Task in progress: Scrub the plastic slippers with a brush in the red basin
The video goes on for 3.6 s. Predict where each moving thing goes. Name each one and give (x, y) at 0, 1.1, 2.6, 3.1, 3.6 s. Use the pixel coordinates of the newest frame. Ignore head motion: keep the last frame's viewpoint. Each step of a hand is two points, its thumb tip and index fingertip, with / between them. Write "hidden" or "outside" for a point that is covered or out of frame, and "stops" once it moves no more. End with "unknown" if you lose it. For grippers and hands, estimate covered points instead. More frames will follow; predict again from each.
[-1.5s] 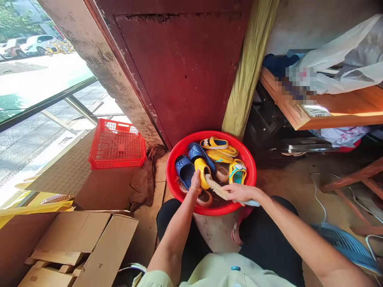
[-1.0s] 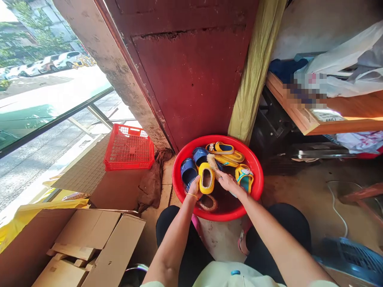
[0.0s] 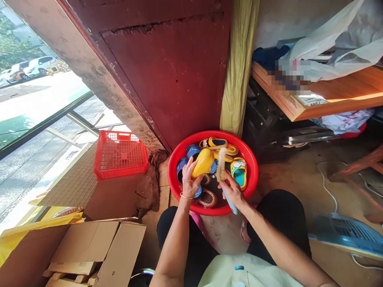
scrub brush with light blue handle: (223, 177) (244, 164) (213, 162) (211, 158) (218, 183)
small yellow slipper with dark insole: (203, 163) (182, 161) (189, 162) stops
yellow cartoon slipper with teal insole: (239, 172) (237, 174) (202, 170) (204, 170) (194, 169)
left hand: (204, 175)/(197, 163) (187, 167)/(181, 162) (202, 171)/(203, 163) (205, 171)/(203, 165) (187, 167)/(198, 164)
right hand: (219, 183)/(217, 174) (235, 173)/(239, 166) (213, 173)/(214, 159) (218, 166)/(212, 159) (223, 186)/(217, 178)

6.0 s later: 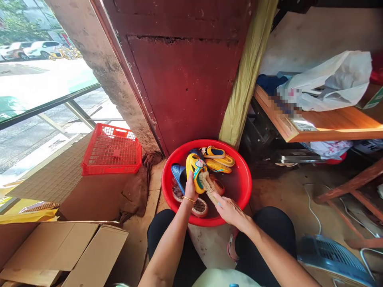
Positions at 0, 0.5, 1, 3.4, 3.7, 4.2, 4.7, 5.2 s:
scrub brush with light blue handle: (214, 195) (226, 179) (221, 164) (218, 171) (220, 175) (215, 190) (209, 197) (219, 178)
yellow cartoon slipper with teal insole: (196, 172) (190, 173) (184, 174) (171, 188) stops
yellow cartoon slipper with teal insole: (218, 167) (218, 167) (218, 167) (198, 170) (196, 172) (198, 172) (194, 169) (195, 173)
right hand: (218, 208)/(211, 194) (228, 191)/(228, 180) (225, 174)/(224, 164) (213, 175)/(210, 175) (215, 183)/(218, 173) (216, 193)/(213, 185) (212, 202)/(205, 193) (225, 186)/(219, 177)

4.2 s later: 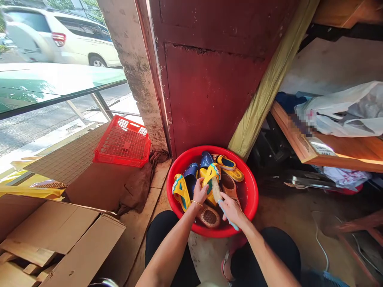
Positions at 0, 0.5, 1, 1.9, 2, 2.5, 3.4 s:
scrub brush with light blue handle: (220, 199) (213, 205) (225, 188) (218, 197) (216, 210) (213, 203) (220, 181)
left hand: (210, 187)/(207, 180) (203, 180)/(200, 175) (214, 192)/(213, 181) (203, 181)/(203, 181) (203, 180)/(204, 180) (205, 179)/(209, 182) (200, 180)/(201, 180)
right hand: (220, 202)/(218, 194) (215, 211)/(209, 200) (231, 197)/(225, 187) (222, 207)/(217, 196) (220, 217)/(212, 206) (214, 212)/(208, 201) (221, 191)/(216, 182)

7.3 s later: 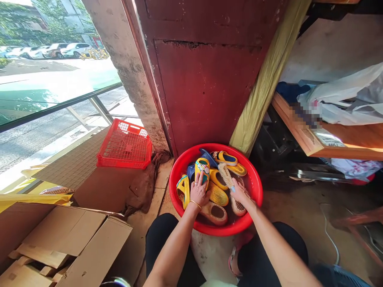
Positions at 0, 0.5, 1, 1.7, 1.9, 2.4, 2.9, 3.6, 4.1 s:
scrub brush with light blue handle: (229, 182) (235, 182) (242, 184) (240, 176) (232, 178) (225, 187) (219, 198) (236, 194) (223, 186)
beige plastic sandal: (238, 199) (239, 201) (235, 194) (224, 191) (214, 186) (212, 181) (215, 185) (216, 180) (221, 183)
left hand: (209, 192)/(209, 182) (203, 192)/(202, 187) (203, 193)/(201, 186) (212, 186)/(212, 182) (217, 186)/(219, 186) (211, 184)/(213, 184) (211, 188)/(211, 189) (207, 187)/(203, 179) (217, 192)/(213, 182)
right hand: (232, 192)/(234, 177) (232, 192)/(244, 180) (234, 191)/(240, 189) (232, 181)/(229, 182) (224, 182)/(221, 184) (228, 201)/(224, 189) (222, 210)/(217, 197) (235, 202)/(233, 191) (223, 191)/(219, 190)

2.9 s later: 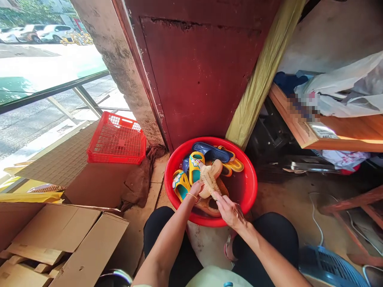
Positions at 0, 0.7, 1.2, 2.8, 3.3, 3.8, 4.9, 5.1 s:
scrub brush with light blue handle: (214, 191) (231, 186) (218, 178) (223, 169) (229, 180) (218, 187) (229, 182) (230, 185)
left hand: (207, 180)/(207, 182) (203, 180)/(199, 172) (213, 184)/(209, 175) unknown
right hand: (218, 202)/(213, 190) (230, 194)/(229, 183) (219, 183)/(215, 183) (225, 182)/(223, 172) (230, 190)/(225, 179) (224, 203)/(217, 189) (232, 192)/(227, 182) (235, 195)/(229, 184)

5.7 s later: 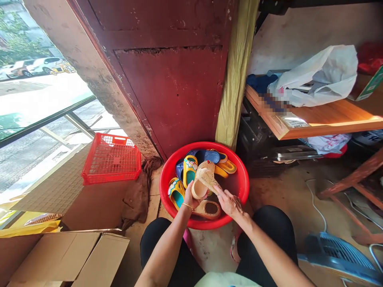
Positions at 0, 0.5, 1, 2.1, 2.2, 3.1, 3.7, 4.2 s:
scrub brush with light blue handle: (214, 187) (221, 189) (210, 184) (224, 178) (213, 181) (216, 178) (210, 178) (216, 183)
small yellow slipper with dark insole: (200, 180) (200, 180) (200, 180) (202, 186) (202, 186) (199, 189) (197, 193) (195, 189)
beige plastic sandal: (203, 179) (181, 171) (180, 173) (181, 177) stops
left hand: (193, 181)/(200, 183) (176, 178)/(182, 173) (180, 177)/(174, 175) (206, 187)/(203, 181) unknown
right hand: (219, 200)/(214, 188) (219, 199)/(223, 184) (209, 199)/(217, 182) (216, 190)/(219, 191) (213, 195)/(216, 191) (220, 190)/(218, 178) (218, 189)/(215, 177) (220, 192)/(217, 182)

